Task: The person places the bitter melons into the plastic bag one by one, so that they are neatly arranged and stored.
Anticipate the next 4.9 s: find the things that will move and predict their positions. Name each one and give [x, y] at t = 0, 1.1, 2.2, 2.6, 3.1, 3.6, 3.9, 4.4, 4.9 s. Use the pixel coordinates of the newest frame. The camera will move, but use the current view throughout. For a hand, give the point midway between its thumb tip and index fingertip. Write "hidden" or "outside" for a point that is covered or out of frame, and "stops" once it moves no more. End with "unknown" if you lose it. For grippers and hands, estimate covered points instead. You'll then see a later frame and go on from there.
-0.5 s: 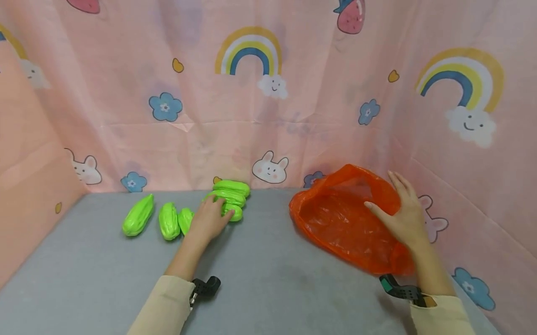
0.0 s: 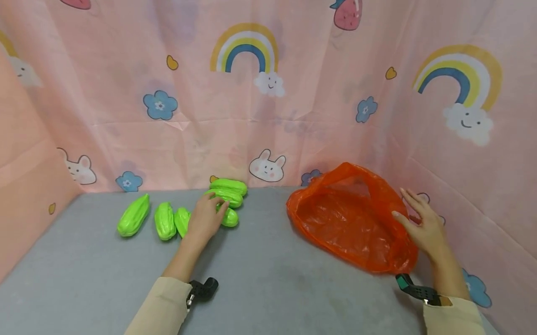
orange plastic bag: [352, 220] [335, 217] [329, 217] [327, 216] stops
green bitter melon: [224, 217] [227, 212] [234, 203] [254, 204] [279, 202] [292, 200] [299, 200] [320, 216] [339, 224]
left hand: [235, 203] [230, 201] [241, 194] [262, 196] [288, 195] [300, 193] [307, 194] [329, 209] [349, 215]
right hand: [401, 200] [379, 198] [375, 209] [372, 207] stops

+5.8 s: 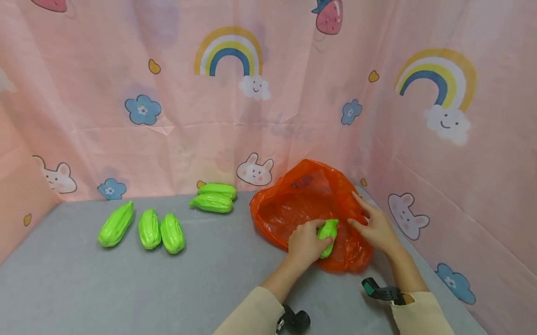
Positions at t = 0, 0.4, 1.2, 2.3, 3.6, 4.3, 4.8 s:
green bitter melon: [212, 203] [212, 203] [212, 203] [215, 202] [201, 205] [200, 197] [218, 188]
left hand: [337, 229] [327, 219] [271, 188] [228, 192] [211, 198] [205, 191] [224, 180]

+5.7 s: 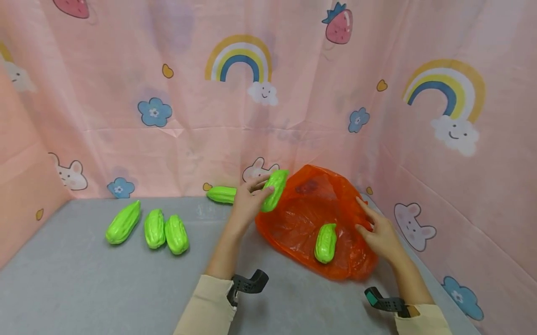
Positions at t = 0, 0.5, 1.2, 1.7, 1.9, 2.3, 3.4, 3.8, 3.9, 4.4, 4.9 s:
green bitter melon: [274, 191] [294, 204] [294, 215] [302, 223] [304, 227] [306, 230] [309, 235] stops
left hand: [280, 180] [299, 194] [301, 205] [307, 214] [310, 218] [311, 221] [316, 225] [313, 221] [312, 215] [274, 185] [251, 191]

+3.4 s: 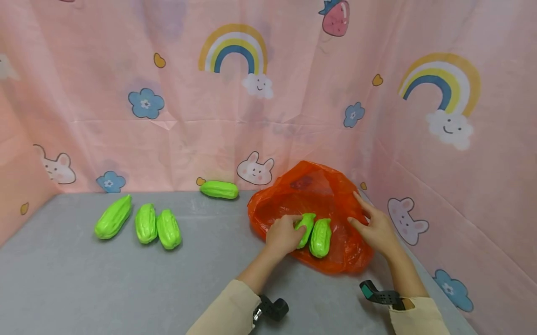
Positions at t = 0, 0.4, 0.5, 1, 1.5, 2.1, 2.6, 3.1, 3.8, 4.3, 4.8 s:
left hand: [311, 220] [308, 216] [307, 210] [269, 180] [246, 186] [241, 189] [236, 184] [239, 188] [223, 187] [218, 188] [225, 177]

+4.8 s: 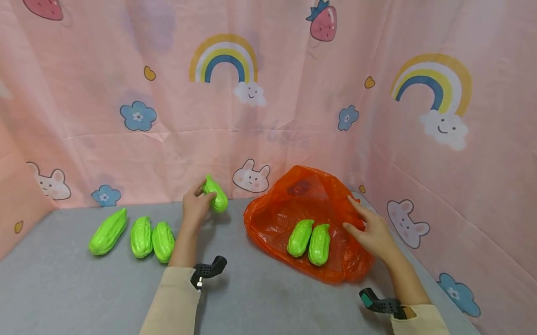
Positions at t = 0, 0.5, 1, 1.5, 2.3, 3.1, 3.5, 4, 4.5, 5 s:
green bitter melon: [216, 195] [234, 184] [259, 188] [266, 192] [284, 215] [284, 227] stops
left hand: [220, 185] [241, 175] [267, 180] [275, 185] [294, 208] [294, 217] [295, 219] [296, 213] [282, 211] [251, 215]

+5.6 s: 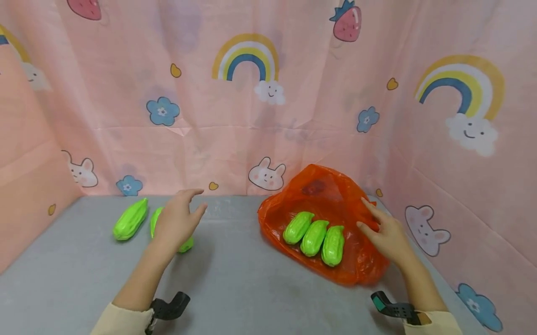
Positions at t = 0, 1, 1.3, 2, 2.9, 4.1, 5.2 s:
green bitter melon: [184, 238] [184, 238] [185, 232] [192, 230] [219, 222] [285, 218] [330, 228]
left hand: [214, 198] [193, 216] [199, 219] [205, 221] [230, 210] [296, 209] [341, 217]

